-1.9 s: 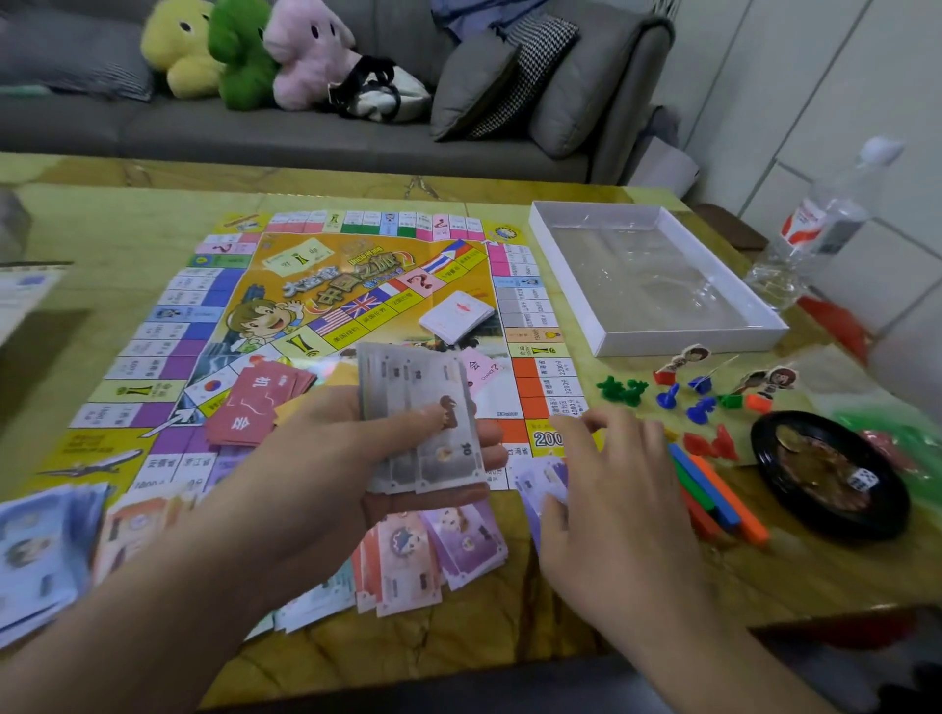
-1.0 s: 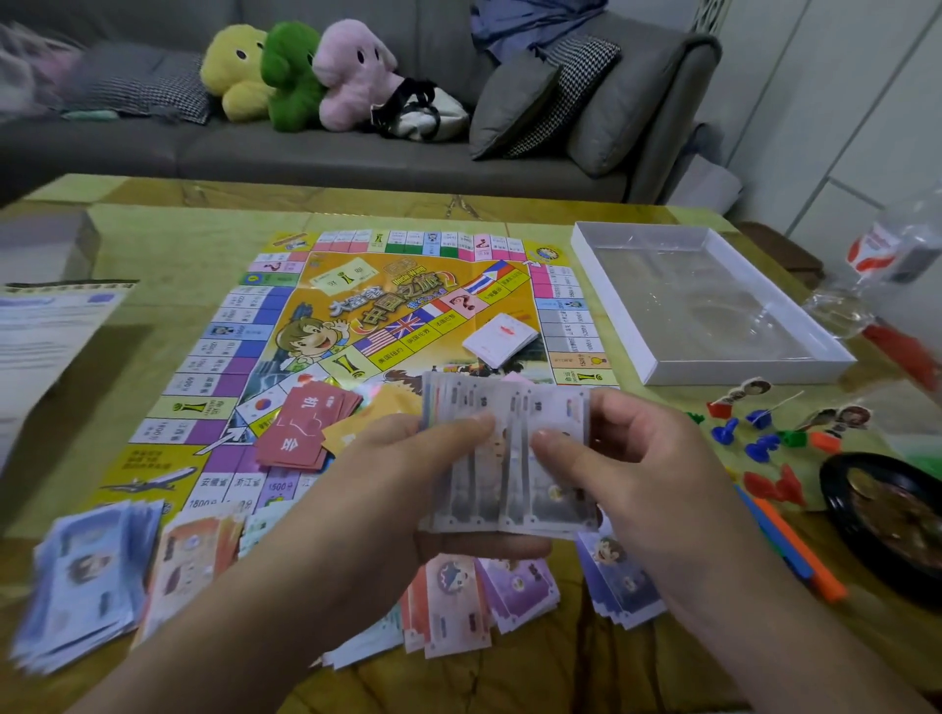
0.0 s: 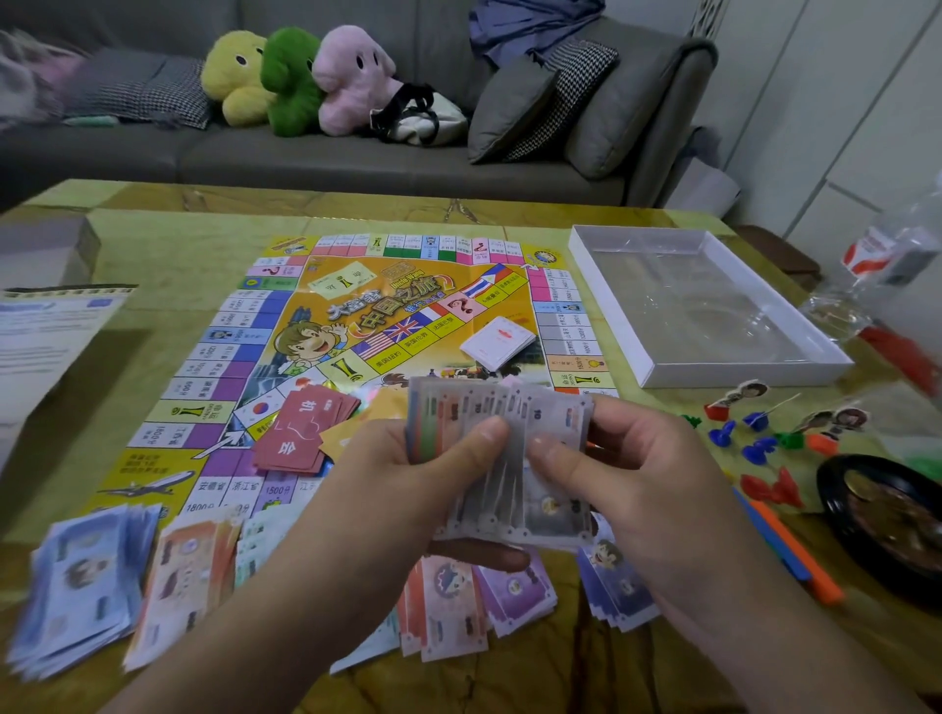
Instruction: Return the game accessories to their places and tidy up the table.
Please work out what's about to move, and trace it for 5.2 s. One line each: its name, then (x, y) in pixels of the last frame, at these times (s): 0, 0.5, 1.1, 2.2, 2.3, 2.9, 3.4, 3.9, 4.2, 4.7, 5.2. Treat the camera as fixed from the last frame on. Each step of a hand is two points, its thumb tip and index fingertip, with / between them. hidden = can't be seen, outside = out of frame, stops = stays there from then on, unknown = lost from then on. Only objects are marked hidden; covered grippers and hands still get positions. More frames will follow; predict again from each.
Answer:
stack of play money with blue notes: (468, 456) (451, 448) (476, 465) (475, 472) (447, 454) (292, 406) (372, 444) (416, 455) (413, 454) (405, 443) (398, 442)
gray play money notes: (540, 465) (552, 452) (617, 451) (670, 592) stops
small bunch of red play money notes: hidden (470, 454) (496, 471) (549, 482) (556, 458) (422, 575) (429, 592) stops
green play money notes: hidden hidden (449, 431) (481, 473) (450, 456) (286, 411) (380, 448) (453, 467) (450, 466) (462, 454) (471, 465)
left hand: (497, 431)/(523, 450) (493, 439)/(513, 448) (515, 460)/(523, 464) (529, 483)/(553, 489) (487, 445)/(504, 470) (317, 399)/(349, 417) (417, 456)/(437, 446) (449, 459)/(472, 451) (433, 438)/(456, 453) (416, 420)/(432, 431) (428, 438)/(446, 440)
right hand: (542, 443)/(526, 422) (557, 428)/(542, 410) (641, 445)/(631, 445) (544, 447)/(552, 462) (552, 430)/(554, 433) (415, 535)/(419, 510) (457, 433)/(443, 434) (481, 439)/(481, 437) (475, 442)/(476, 440) (495, 435)/(491, 437) (485, 436)/(484, 434)

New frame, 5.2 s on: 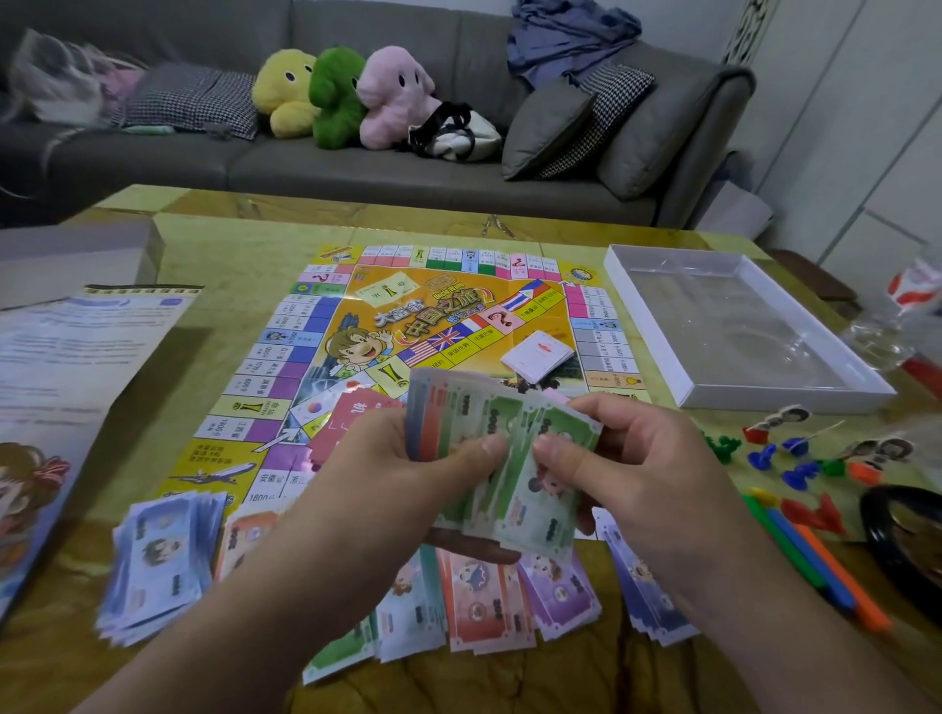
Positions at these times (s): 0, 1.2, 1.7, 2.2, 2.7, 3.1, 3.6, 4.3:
stack of play money with blue notes: (462, 446) (457, 444) (440, 432) (297, 372) (420, 430) (469, 441) (467, 440) (457, 445)
green play money notes: (533, 471) (555, 467) (515, 472) (316, 591) (334, 629) stops
larger bunch of red play money notes: (437, 420) (475, 452) (450, 429) (281, 380) (422, 439) (517, 455) (521, 457) (530, 467)
left hand: (493, 444)/(507, 447) (499, 455)/(498, 449) (486, 466)/(475, 456) (317, 366)/(338, 367) (452, 427)/(466, 433) (500, 436)/(519, 454) (502, 431)/(510, 444) (491, 449)/(493, 453)
right hand: (545, 445)/(543, 443) (551, 443)/(557, 439) (529, 436)/(534, 431) (322, 549)/(316, 509) (496, 416)/(493, 426) (548, 421)/(555, 421) (546, 425)/(544, 432) (538, 434)/(542, 436)

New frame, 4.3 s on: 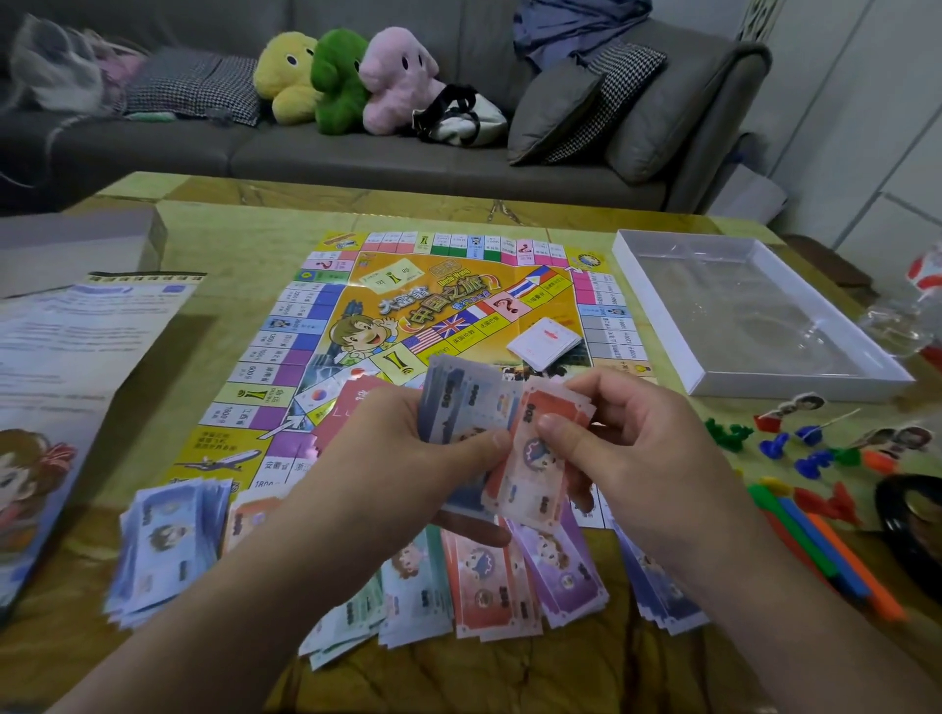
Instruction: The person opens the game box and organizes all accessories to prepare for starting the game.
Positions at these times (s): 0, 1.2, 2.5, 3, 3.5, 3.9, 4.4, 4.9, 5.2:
stack of play money with blue notes: (464, 431) (325, 370) (502, 453) (506, 460) (457, 498) (442, 505) (255, 513) (130, 556) (192, 505)
larger bunch of red play money notes: (539, 453) (477, 560) (479, 576) stops
left hand: (499, 435)/(501, 440) (355, 360)/(375, 359) (511, 430)/(518, 431) (518, 433)/(539, 445) (500, 496)/(514, 508) (509, 433)/(493, 527) (175, 268)/(210, 329) (160, 423)/(140, 441) (216, 510)/(136, 491)
right hand: (547, 420)/(551, 422) (471, 516)/(470, 505) (546, 432)/(549, 432) (533, 433)/(542, 433) (484, 458)/(455, 379) (489, 465)/(466, 440) (316, 467)/(305, 461) (261, 458)/(258, 422) (488, 502)/(456, 486)

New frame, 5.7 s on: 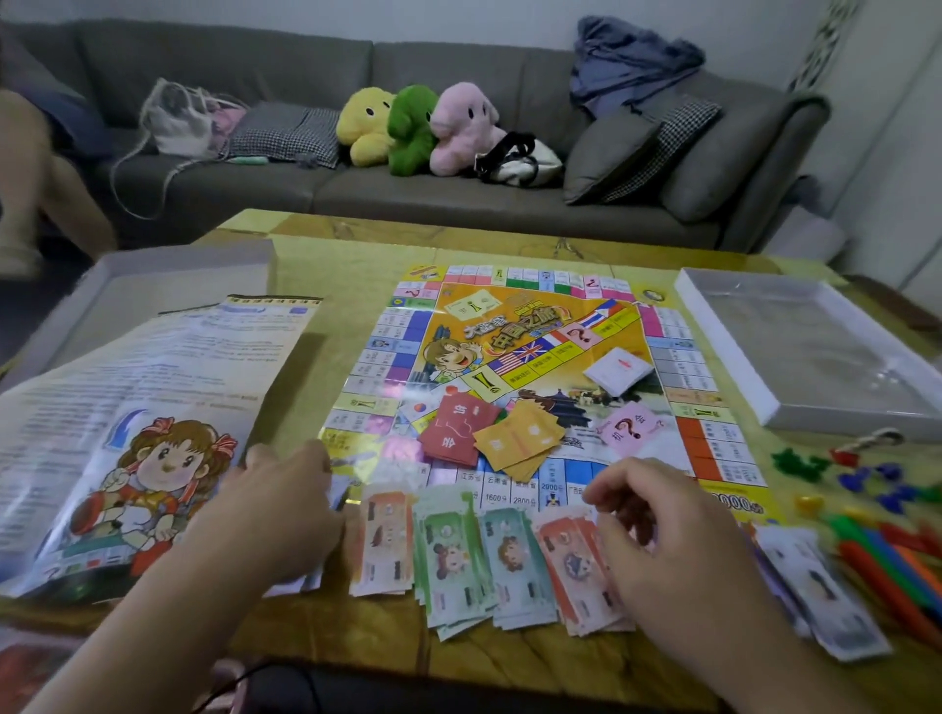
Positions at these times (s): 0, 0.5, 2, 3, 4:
left hand: (345, 513)/(329, 473) (360, 503)/(352, 461) (751, 604)/(712, 608) (568, 528)/(568, 519) (379, 389)/(379, 403)
right hand: (602, 520)/(590, 516) (596, 526)/(586, 529) (821, 590)/(795, 590) (623, 529)/(609, 533) (449, 425)/(462, 367)

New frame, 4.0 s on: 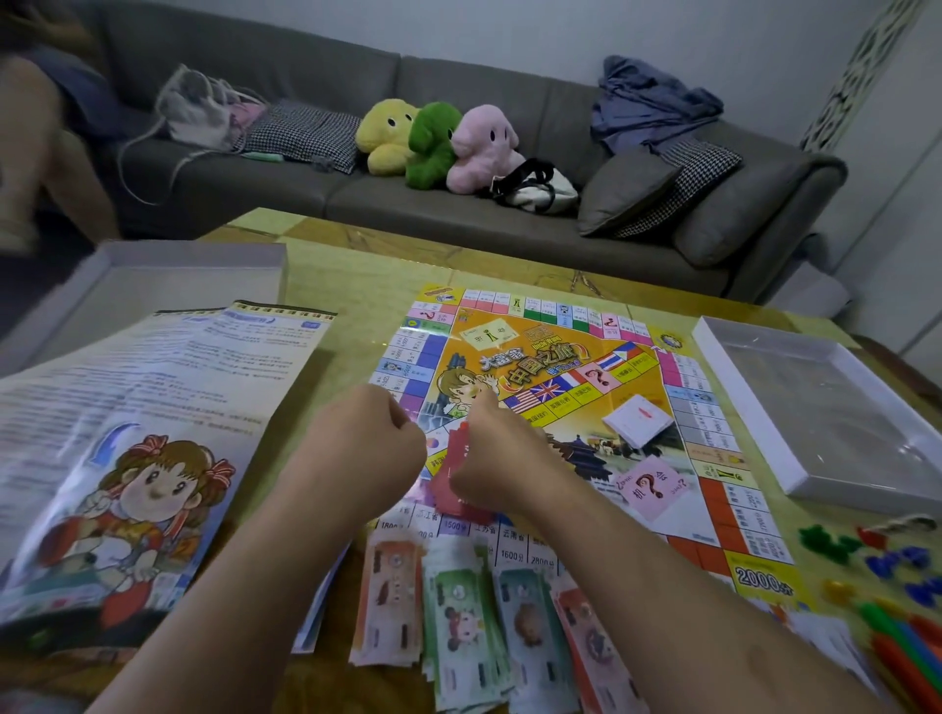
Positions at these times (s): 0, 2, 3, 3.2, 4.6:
red chance cards: (458, 478) (625, 508) (664, 458) (654, 475) (673, 473)
left hand: (400, 429)/(395, 442) (628, 473)/(646, 481) (592, 457)/(601, 435) (547, 439)/(561, 422) (502, 407)/(517, 395)
right hand: (465, 469)/(481, 405) (625, 575)/(663, 458) (692, 449)/(694, 446) (672, 461)/(670, 454) (531, 516)/(546, 454)

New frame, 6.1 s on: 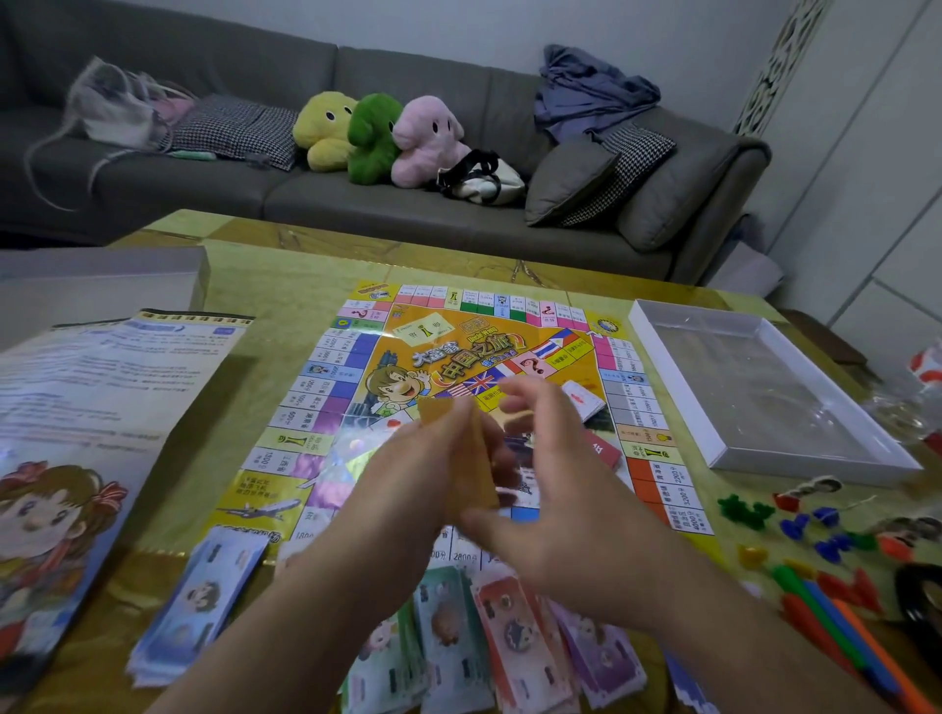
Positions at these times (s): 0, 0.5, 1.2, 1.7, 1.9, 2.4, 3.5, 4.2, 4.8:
yellow-orange game cards: (462, 459) (474, 428) (433, 325) (415, 326) stops
black toy roulette wheel: (923, 607) (923, 607) (923, 607) (923, 607) (923, 607) (923, 607) outside (556, 439) (477, 442)
left hand: (489, 429)/(503, 425) (463, 399)/(476, 407) (382, 376)/(382, 367) (368, 381)/(374, 368) (380, 383)/(389, 371) (505, 467)/(535, 454) (740, 597)/(773, 610) (476, 412)/(465, 406) (413, 412)/(405, 394)
right hand: (449, 515)/(488, 393) (518, 433)/(514, 437) (456, 316)/(455, 316) (428, 327)/(444, 296) (440, 313)/(447, 285) (658, 515)/(633, 506) outside (502, 513)/(536, 384) (538, 400)/(555, 377)

